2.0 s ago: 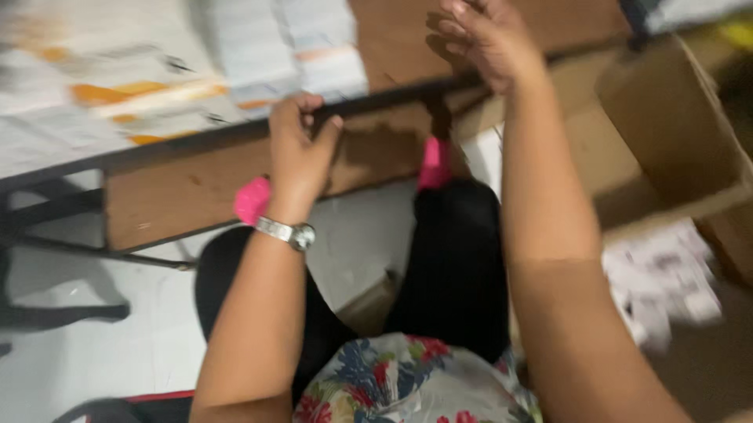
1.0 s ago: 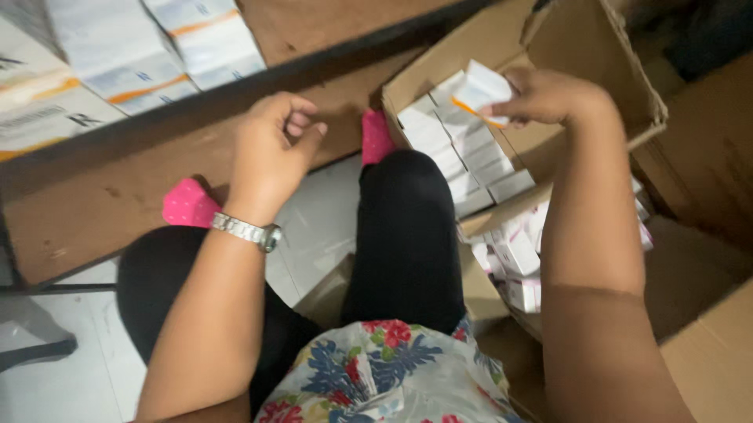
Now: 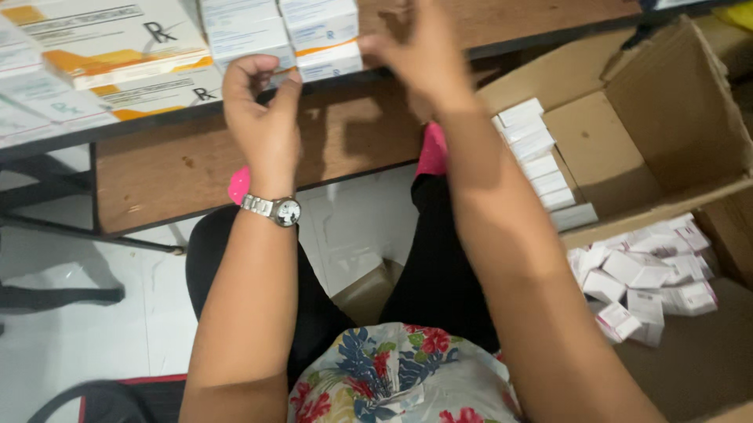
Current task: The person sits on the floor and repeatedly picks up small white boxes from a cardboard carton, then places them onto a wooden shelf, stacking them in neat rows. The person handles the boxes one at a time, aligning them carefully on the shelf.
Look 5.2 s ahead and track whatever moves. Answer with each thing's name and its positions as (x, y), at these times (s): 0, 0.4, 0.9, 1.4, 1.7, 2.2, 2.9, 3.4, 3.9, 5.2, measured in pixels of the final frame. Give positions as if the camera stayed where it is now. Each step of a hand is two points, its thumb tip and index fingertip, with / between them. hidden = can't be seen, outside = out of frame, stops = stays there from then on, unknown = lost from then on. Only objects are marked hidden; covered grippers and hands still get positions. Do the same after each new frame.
small white box with orange stripe: hidden hidden (515, 194) (452, 71) outside (353, 28) (320, 32) (327, 39) (327, 47) (327, 47)
left hand: (296, 73)/(274, 63) (324, 73)/(308, 70) (318, 74)/(304, 70) (275, 74)/(244, 62) (296, 75)/(275, 68) (280, 78)/(245, 63) (281, 79)/(239, 55) (298, 82)/(270, 61) (327, 95)/(320, 83) (377, 116)/(362, 58)
right hand: (369, 43)/(402, 3) (519, 193)/(526, 170) (518, 211)/(520, 181) (464, 79)/(464, 59) outside (358, 48)/outside (324, 56)/outside (331, 73)/outside (503, 168)/(499, 163) (415, 76)/(393, 69)

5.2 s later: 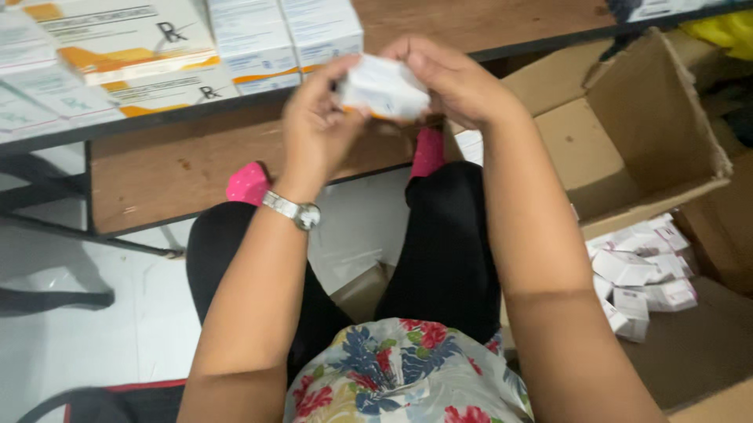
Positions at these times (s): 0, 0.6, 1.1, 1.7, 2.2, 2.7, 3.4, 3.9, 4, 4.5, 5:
small white box with orange stripe: (382, 88) (241, 15) hidden hidden hidden hidden hidden hidden hidden hidden hidden
small white box with orange stripe: hidden hidden hidden (541, 218) (528, 223) (517, 152) (217, 19) (211, 34) (209, 33) (209, 13) hidden
left hand: (371, 116)/(356, 60) (205, 79)/(160, 65) (224, 74)/(184, 59) (252, 78)/(230, 67) (260, 74)/(243, 67) (278, 73)/(256, 65) (230, 67)/(184, 28) (240, 79)/(209, 44) (242, 80)/(210, 41) (242, 82)/(208, 47) (246, 77)/(214, 54)
right hand: (407, 76)/(385, 71) (260, 16)/(277, 15) (516, 121)/(522, 121) (523, 223)/(534, 210) (514, 240)/(517, 221) (518, 174)/(529, 143) (270, 48)/outside (253, 48)/(262, 32) (247, 55)/(249, 38) (226, 46)/(227, 4) (515, 36)/(520, 40)

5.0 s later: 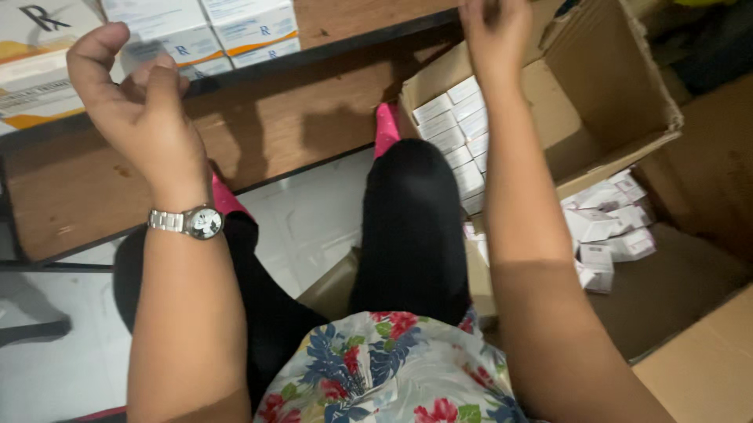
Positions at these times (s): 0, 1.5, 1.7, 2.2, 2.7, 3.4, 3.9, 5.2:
small white box with orange stripe: hidden hidden hidden hidden (443, 147) (376, 64) (167, 8) hidden
small white box with orange stripe: hidden (470, 117) (470, 117) (470, 117) (470, 117) (470, 117) (470, 117) (454, 131)
left hand: (170, 66)/(125, 40) (176, 65)/(155, 63) (173, 63)/(148, 59) (171, 64)/(146, 59) (203, 63)/(183, 60) (329, 121)/(300, 48) (114, 62)/(39, 23) (422, 139)/(426, 124)
right hand: (469, 3)/(476, 7) outside outside (449, 14)/(463, 20) (434, 139)/(452, 141) (393, 33)/(386, 33) (187, 21)/outside (459, 140)/(476, 119)

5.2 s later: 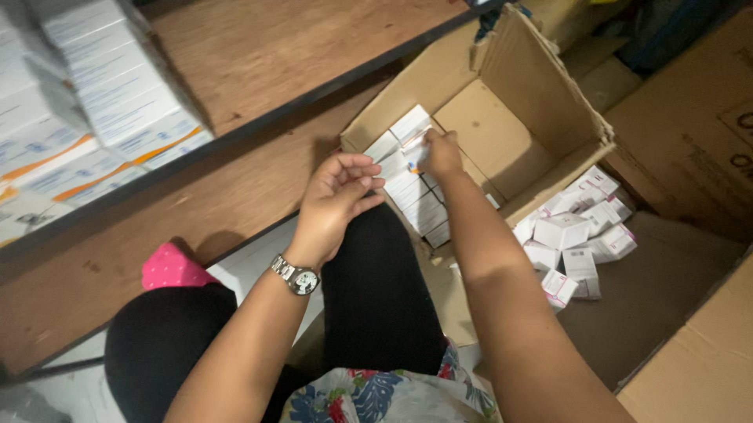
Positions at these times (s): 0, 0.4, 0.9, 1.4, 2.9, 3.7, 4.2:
small white box with orange stripe: (415, 152) (365, 129) (254, 147) (61, 147) (40, 127) hidden hidden
small white box with orange stripe: hidden hidden (379, 150) (394, 166) (61, 139) hidden hidden
small white box with orange stripe: hidden hidden hidden (415, 126) (415, 126) (415, 126) (418, 151)
left hand: (366, 181)/(367, 165) (354, 180)/(317, 108) (233, 170)/(226, 143) (51, 176)/(23, 157) (63, 184)/(32, 168) (214, 180)/(208, 167) (327, 200)/(328, 193)
right hand: (421, 159)/(432, 137) (390, 139)/(401, 113) (386, 153)/(371, 124) (402, 176)/(398, 153) (71, 139)/(81, 99) (288, 71)/(306, 67) (429, 151)/(423, 130)

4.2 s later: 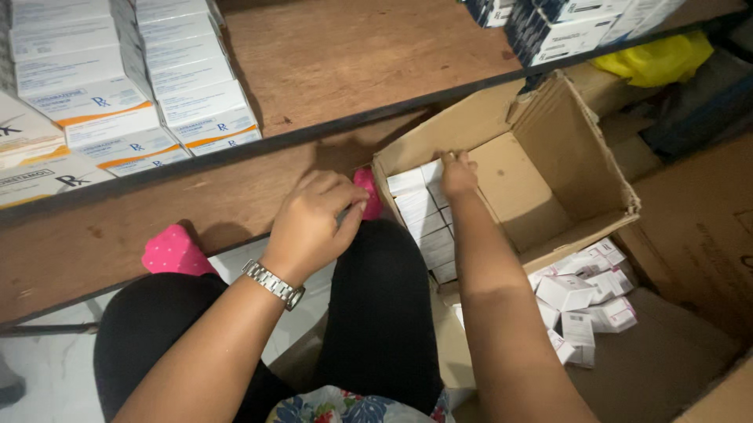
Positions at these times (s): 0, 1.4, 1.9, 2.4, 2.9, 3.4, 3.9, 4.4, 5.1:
small white box with orange stripe: (435, 172) (91, 111) (35, 115) (35, 115) (35, 115) hidden hidden hidden hidden
small white box with orange stripe: hidden (434, 158) (55, 162) (55, 157) (43, 155) (42, 134) (30, 120) (24, 101) (69, 114)
left hand: (360, 204)/(362, 197) (125, 136)/(51, 95) (86, 138)/(15, 95) (89, 152)/(36, 115) (104, 155)/(34, 111) (133, 159)/(61, 123) (148, 164)/(70, 111) (172, 171)/(90, 102) (165, 158)/(88, 99)
right hand: (446, 174)/(443, 153) (444, 172)/(450, 136) (147, 158)/(117, 102) (129, 139)/(123, 95) (106, 138)/(111, 77) (120, 111)/(142, 82) (130, 114)/(117, 91) (126, 129)/(104, 80) (126, 138)/(93, 78)

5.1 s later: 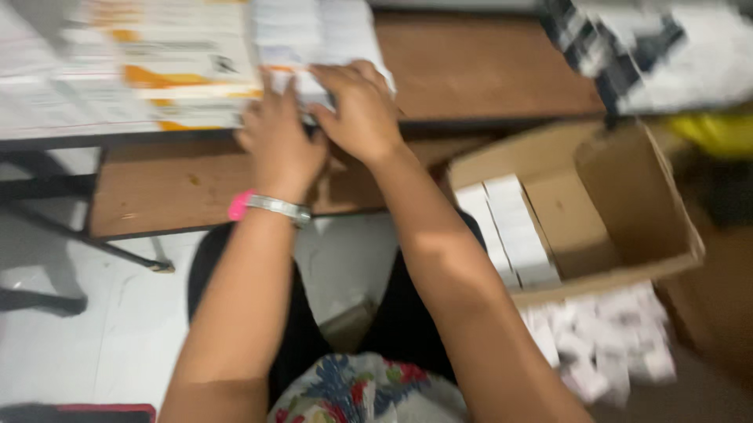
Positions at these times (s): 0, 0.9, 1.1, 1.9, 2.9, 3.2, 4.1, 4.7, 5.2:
small white box with orange stripe: hidden (511, 238) (510, 235) (428, 142) (285, 83) stops
small white box with orange stripe: hidden (511, 260) (514, 257) (435, 178) (201, 83) (236, 81) (357, 75) stops
left hand: (318, 130)/(289, 74) (409, 171)/(416, 160) (407, 170)/(414, 160) (443, 203)/(436, 144) (193, 93)/(158, 77) (231, 90)/(197, 68) (303, 107)/(254, 74) (307, 110)/(269, 80) (312, 112)/(290, 85)
right hand: (310, 106)/(308, 60) (505, 246)/(535, 238) (504, 248)/(531, 238) (438, 117)/(422, 120) (311, 89)/(313, 55) (316, 97)/(331, 48) (371, 88)/(372, 49) (361, 105)/(375, 40) (360, 109)/(378, 51)

